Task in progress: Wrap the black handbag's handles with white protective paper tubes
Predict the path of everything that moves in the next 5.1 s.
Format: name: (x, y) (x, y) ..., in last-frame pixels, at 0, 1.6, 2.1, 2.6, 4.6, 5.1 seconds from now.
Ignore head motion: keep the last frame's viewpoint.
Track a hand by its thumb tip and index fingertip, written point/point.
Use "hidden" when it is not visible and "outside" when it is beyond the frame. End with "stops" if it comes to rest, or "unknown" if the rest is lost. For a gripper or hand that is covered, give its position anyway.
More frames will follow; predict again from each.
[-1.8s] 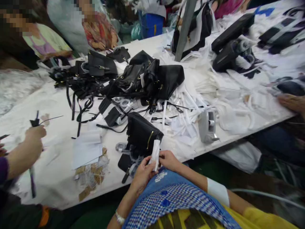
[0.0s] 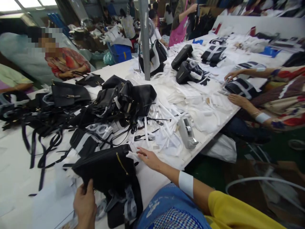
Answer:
black handbag with gold zipper: (107, 175) (110, 169) (109, 168) (108, 167) hidden hidden
left hand: (92, 180)/(90, 181) (91, 179)/(99, 174) outside outside unknown
right hand: (139, 157)/(137, 148) (106, 173)/(107, 169) unknown

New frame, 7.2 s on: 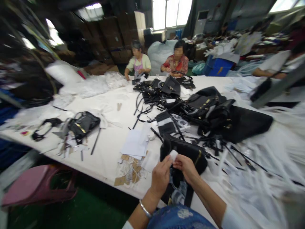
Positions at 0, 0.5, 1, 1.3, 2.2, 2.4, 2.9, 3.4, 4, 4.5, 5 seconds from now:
white protective paper wrap: (173, 157) (176, 161) (180, 164) (183, 167) (190, 173) (185, 173) (184, 170) (181, 170) (181, 170) (182, 170) (184, 173)

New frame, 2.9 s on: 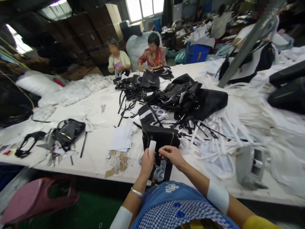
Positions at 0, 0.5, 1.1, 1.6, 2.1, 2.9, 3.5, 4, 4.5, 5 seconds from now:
white protective paper wrap: (152, 149) (150, 149) (150, 149) (151, 149) (151, 151) (149, 155) (151, 152) (151, 152) (154, 151) (154, 151)
right hand: (161, 151)/(160, 154) (150, 147)/(152, 150) (156, 148)/(157, 151) (151, 147)/(154, 152) (153, 148)/(157, 153) (148, 153)/(146, 152) (150, 145)/(148, 147) (155, 158)/(156, 158) (156, 166)/(158, 164) (158, 170)/(152, 169)

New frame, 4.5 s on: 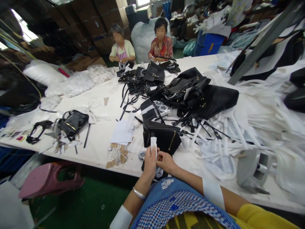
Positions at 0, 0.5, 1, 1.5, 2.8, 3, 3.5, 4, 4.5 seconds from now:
white protective paper wrap: (153, 148) (153, 148) (154, 152) (151, 151) (152, 149) (152, 150) (152, 151) stops
left hand: (154, 147)/(157, 148) (152, 149)/(155, 148) (148, 152)/(154, 149) (154, 159)/(153, 158) (155, 157)/(155, 156) (156, 157)/(156, 155) (155, 159)/(155, 157) (154, 162)/(154, 161) (156, 162)/(156, 161)
right hand: (154, 163)/(156, 161) (156, 167)/(150, 165) (157, 164)/(153, 165) (176, 166)/(173, 165) (232, 187)/(234, 189) (186, 166)/(184, 168) (152, 155)/(157, 158) (156, 158)/(156, 160) (152, 159)/(149, 156)

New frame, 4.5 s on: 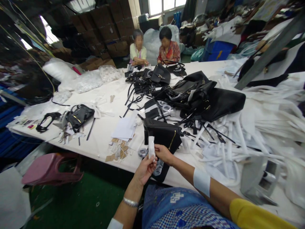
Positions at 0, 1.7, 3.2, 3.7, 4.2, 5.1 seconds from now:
black handbag with gold zipper: (163, 139) (152, 144) (161, 154) (158, 152) (155, 158) (155, 158)
white protective paper wrap: (152, 148) (149, 168) (134, 141) (137, 140) (139, 150) (137, 159)
left hand: (155, 157)/(155, 156) (147, 170)/(145, 183) (135, 134)/(138, 136) (138, 134)/(141, 137) (141, 144)/(143, 145) (140, 152)/(143, 154)
right hand: (151, 153)/(148, 151) (156, 114)/(152, 115) (154, 128)/(159, 130) (147, 133)/(150, 140) (143, 148)/(143, 149) (142, 158)/(140, 156)

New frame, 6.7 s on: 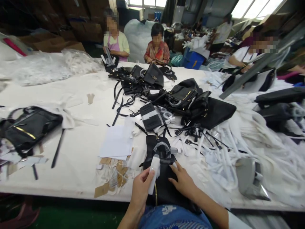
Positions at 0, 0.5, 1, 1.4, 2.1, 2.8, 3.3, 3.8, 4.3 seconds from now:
left hand: (153, 172)/(153, 167) (150, 170)/(149, 167) (151, 170)/(149, 168) (150, 170)/(149, 168) (151, 170)/(149, 168) (150, 171)/(150, 169) (152, 171)/(151, 169) (153, 172)/(153, 169) (156, 178)/(152, 174)
right hand: (172, 178)/(171, 165) (185, 146)/(187, 144) (187, 150)/(187, 151) (191, 151)/(189, 151) (192, 150)/(189, 151) (158, 173)/(157, 175) (159, 172)/(159, 174) (158, 173)/(155, 174) (160, 176)/(156, 180)

